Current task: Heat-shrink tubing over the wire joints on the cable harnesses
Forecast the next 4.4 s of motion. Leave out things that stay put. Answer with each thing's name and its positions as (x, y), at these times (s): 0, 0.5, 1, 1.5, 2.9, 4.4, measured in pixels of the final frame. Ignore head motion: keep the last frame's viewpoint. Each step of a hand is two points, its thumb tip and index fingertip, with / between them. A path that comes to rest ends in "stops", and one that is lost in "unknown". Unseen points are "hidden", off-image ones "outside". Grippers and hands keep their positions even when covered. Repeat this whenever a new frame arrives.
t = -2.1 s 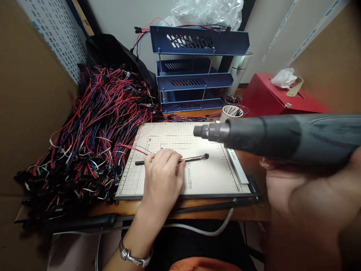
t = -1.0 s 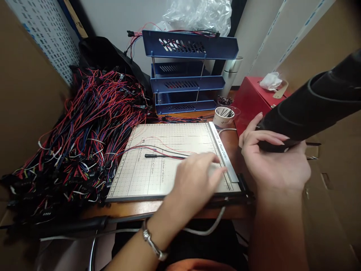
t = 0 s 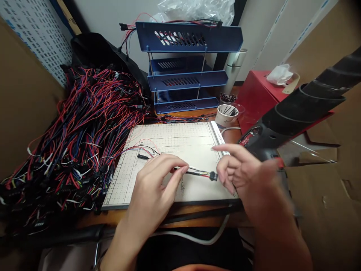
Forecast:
cable harness with black connectors: (175, 168) (174, 169) (173, 170) (162, 182) hidden hidden
left hand: (182, 167)/(188, 171) (174, 180)/(181, 175) (171, 185)/(175, 190) (177, 208)/(171, 208) unknown
right hand: (246, 149)/(216, 145) (196, 180)/(189, 179) (196, 182)/(193, 186) (185, 178)/(181, 175) (168, 106)/(168, 108) (193, 116)/(195, 115)

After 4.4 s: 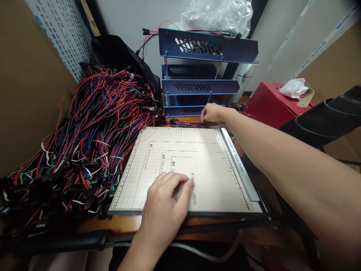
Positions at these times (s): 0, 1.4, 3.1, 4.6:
cable harness with black connectors: (195, 123) (195, 121) (184, 160) (173, 173)
left hand: (188, 180)/(190, 187) (188, 180)/(191, 187) (197, 181)/(182, 166) (193, 179)/(197, 183)
right hand: (201, 122)/(203, 121) (208, 120)/(209, 114) (217, 210)/(217, 190) (200, 180)/(198, 182)

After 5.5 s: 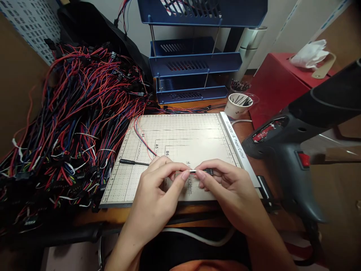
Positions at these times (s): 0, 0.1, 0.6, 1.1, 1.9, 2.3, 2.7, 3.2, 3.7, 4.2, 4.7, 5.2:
left hand: (187, 170)/(192, 176) (186, 170)/(192, 176) (182, 169)/(189, 174) (181, 170)/(188, 173) (180, 172)/(192, 173) (181, 172)/(189, 174) (181, 172)/(188, 175) (181, 173)/(192, 176) (182, 173)/(190, 176) (181, 174)/(189, 178) (186, 180)/(192, 185) (187, 182)/(192, 187)
right hand: (195, 171)/(192, 175) (195, 172)/(192, 175) (193, 169)/(190, 173) (193, 169)/(190, 172) (194, 172)/(191, 175) (194, 173)/(192, 175) (195, 172)/(192, 176) (197, 173)/(194, 175) (195, 173)/(193, 177) (196, 174)/(196, 181) (197, 184)/(200, 185) (196, 186)/(200, 187)

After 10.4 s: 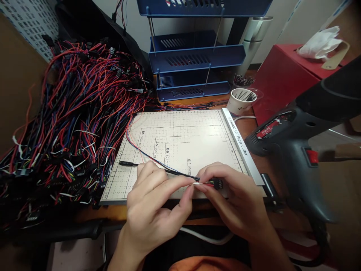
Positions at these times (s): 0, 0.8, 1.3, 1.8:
cable harness with black connectors: (170, 169) (173, 172) (157, 170) (159, 170)
left hand: (185, 181)/(193, 182) (181, 177)/(198, 171) (178, 170)/(185, 162) (178, 167)/(178, 166)
right hand: (198, 184)/(200, 187) (202, 177)/(203, 179) (330, 153)/(328, 143) unknown

